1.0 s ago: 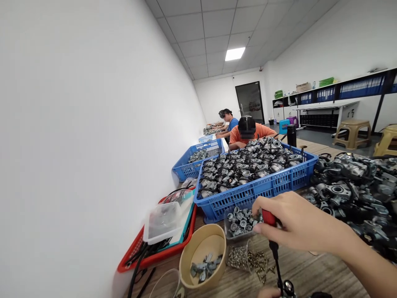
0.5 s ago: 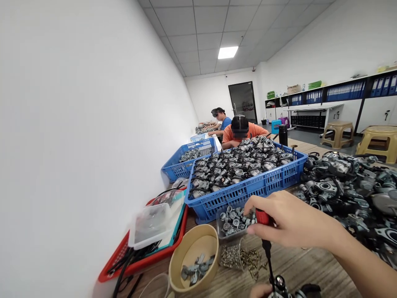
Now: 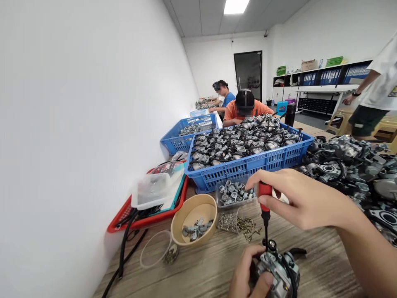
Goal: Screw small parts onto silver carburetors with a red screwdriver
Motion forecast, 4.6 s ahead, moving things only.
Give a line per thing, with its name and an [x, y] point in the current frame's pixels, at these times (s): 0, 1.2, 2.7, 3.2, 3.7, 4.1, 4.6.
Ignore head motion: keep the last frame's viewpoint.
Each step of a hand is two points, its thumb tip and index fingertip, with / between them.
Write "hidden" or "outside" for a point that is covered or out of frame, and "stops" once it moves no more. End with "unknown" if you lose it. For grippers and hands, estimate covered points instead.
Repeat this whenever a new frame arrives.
red-handled screwdriver: [265, 210] [264, 205] [261, 205] [261, 203] [259, 204] [260, 203] [262, 202]
left hand: [267, 271]/[265, 251] [277, 278]/[269, 253] [275, 274]/[269, 253] stops
right hand: [257, 196]/[247, 193] [258, 193]/[249, 184] [257, 196]/[243, 181] [254, 190]/[255, 185] [254, 195]/[251, 187] [257, 192]/[246, 183] [255, 189]/[257, 184]

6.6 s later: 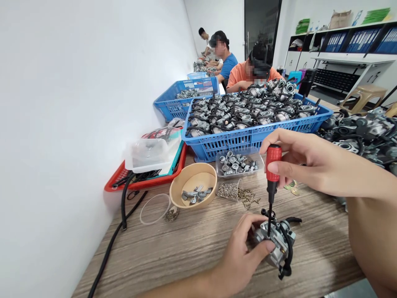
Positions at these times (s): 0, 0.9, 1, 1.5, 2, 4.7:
red-handled screwdriver: [272, 182] [277, 189] [278, 188] [277, 190] [276, 187] hidden
right hand: [265, 173]/[267, 163] [268, 171]/[253, 167] [264, 174]/[257, 170] [269, 174]/[254, 169] [263, 172]/[264, 171] outside

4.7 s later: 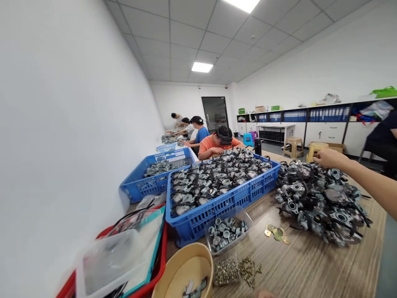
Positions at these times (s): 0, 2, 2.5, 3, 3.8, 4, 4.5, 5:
red-handled screwdriver: hidden hidden hidden [357, 297] hidden hidden hidden outside
silver carburetor with black hose: hidden [274, 226] [291, 266] outside outside outside outside outside
small round metal cap: hidden hidden hidden hidden hidden hidden [248, 221] outside
right hand: [309, 161]/[312, 157] [281, 233]/[269, 211] unknown

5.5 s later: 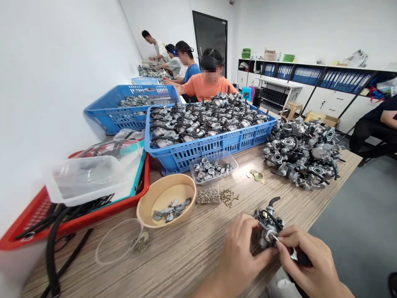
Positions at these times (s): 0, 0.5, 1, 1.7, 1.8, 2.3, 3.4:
red-handled screwdriver: [302, 258] [301, 259] [333, 194] [257, 191] [252, 193] [272, 192] [333, 218]
left hand: [266, 243]/[261, 233] [269, 245]/[266, 230] [275, 247]/[267, 229] [282, 250]/[268, 230] [283, 249]/[268, 230] [281, 248]/[268, 228] [274, 246]/[265, 226]
right hand: [280, 240]/[286, 254] [279, 241]/[280, 250] [330, 194]/[362, 194] [261, 187]/[266, 183] [254, 190]/[258, 185] [278, 188]/[286, 185] [357, 214]/[368, 211]

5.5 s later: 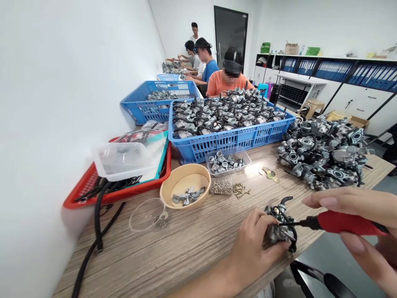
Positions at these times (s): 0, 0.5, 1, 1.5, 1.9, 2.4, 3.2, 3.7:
red-handled screwdriver: [326, 222] [329, 225] [327, 222] [324, 218] [321, 217] [320, 216] [280, 184] [273, 182]
left hand: [285, 245]/[278, 225] [286, 245]/[277, 226] [289, 249]/[278, 224] [289, 251]/[278, 224] stops
right hand: [346, 219]/[318, 203] [346, 231]/[323, 217] [331, 210]/[331, 214] [325, 208]/[320, 203] [332, 210]/[312, 195] [329, 210]/[312, 192] [285, 178]/[291, 176] [276, 177]/[281, 175]

